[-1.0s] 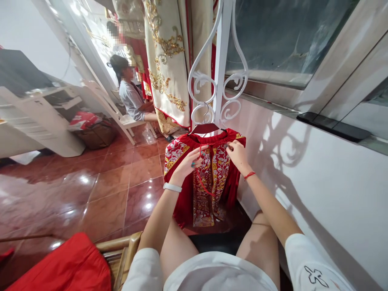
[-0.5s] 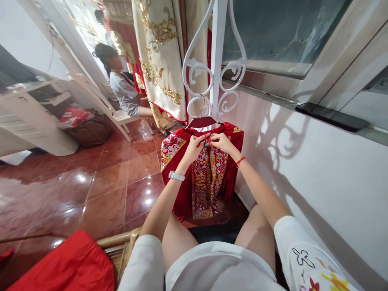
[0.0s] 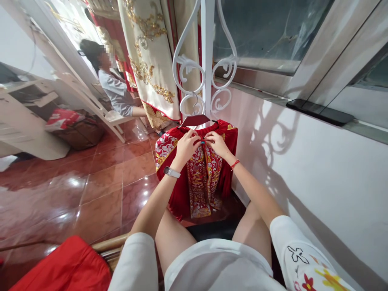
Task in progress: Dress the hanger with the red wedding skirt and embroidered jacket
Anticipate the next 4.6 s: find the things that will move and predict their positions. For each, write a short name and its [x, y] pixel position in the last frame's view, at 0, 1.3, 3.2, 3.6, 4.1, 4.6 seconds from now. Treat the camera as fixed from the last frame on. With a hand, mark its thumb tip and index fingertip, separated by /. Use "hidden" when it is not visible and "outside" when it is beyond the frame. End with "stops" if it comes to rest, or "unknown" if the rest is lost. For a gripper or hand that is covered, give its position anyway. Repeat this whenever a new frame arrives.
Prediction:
left hand: [201, 142]/[203, 141] [187, 153]/[191, 151] [165, 143]/[167, 141] [163, 143]/[165, 142] stops
right hand: [204, 141]/[200, 142] [221, 144]/[222, 151] [239, 139]/[237, 128] [234, 148]/[234, 136] stops

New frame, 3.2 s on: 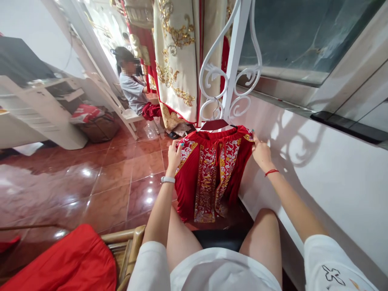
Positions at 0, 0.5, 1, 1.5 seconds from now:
right hand: [255, 147]/[253, 135] [249, 155]/[249, 143] stops

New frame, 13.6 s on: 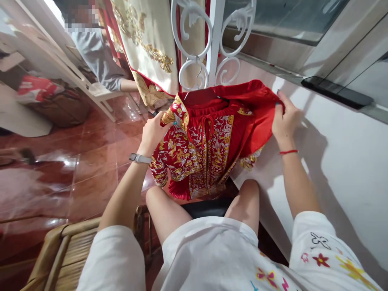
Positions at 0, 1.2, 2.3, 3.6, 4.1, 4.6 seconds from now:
left hand: [174, 125]/[169, 117] [191, 136]/[180, 117] [148, 113]/[154, 120] [184, 176]/[183, 176] [197, 183]/[197, 181] unknown
right hand: [272, 111]/[271, 98] [219, 143]/[216, 132] [236, 108]/[232, 106] [216, 167]/[216, 168] [210, 184]/[213, 184] [216, 194]/[216, 194]

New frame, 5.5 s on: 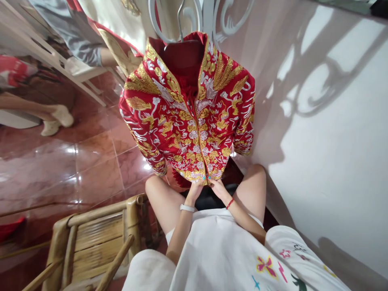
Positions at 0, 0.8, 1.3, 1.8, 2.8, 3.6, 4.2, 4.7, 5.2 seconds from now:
left hand: [205, 179]/[203, 169] [205, 180]/[207, 176] [204, 180]/[207, 175] [204, 180]/[206, 176] [203, 177]/[204, 173] [204, 175]/[200, 170] [204, 175]/[202, 171] [206, 177]/[203, 172] [200, 175]/[194, 174]
right hand: [208, 179]/[208, 174] [207, 179]/[208, 174] [208, 179]/[208, 175] [207, 180]/[207, 176] [206, 176]/[208, 175] [210, 174]/[209, 175] [205, 175]/[205, 176] [206, 179]/[210, 183] [203, 165]/[208, 168]

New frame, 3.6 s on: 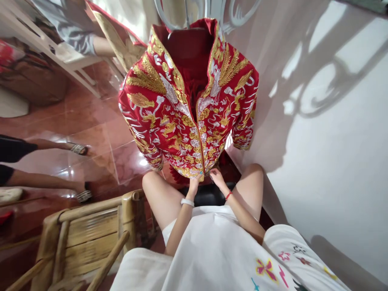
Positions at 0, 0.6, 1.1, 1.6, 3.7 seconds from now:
red and gold embroidered jacket: [193, 109] [192, 109] [195, 110] [196, 116] [194, 118]
left hand: [202, 173]/[198, 168] [202, 173]/[200, 168] [204, 174]/[201, 170] [198, 173]/[192, 171] [117, 86]/[128, 89]
right hand: [208, 172]/[207, 172] [203, 173]/[202, 174] [204, 177]/[208, 181] [201, 162]/[206, 165] [249, 73]/[246, 74]

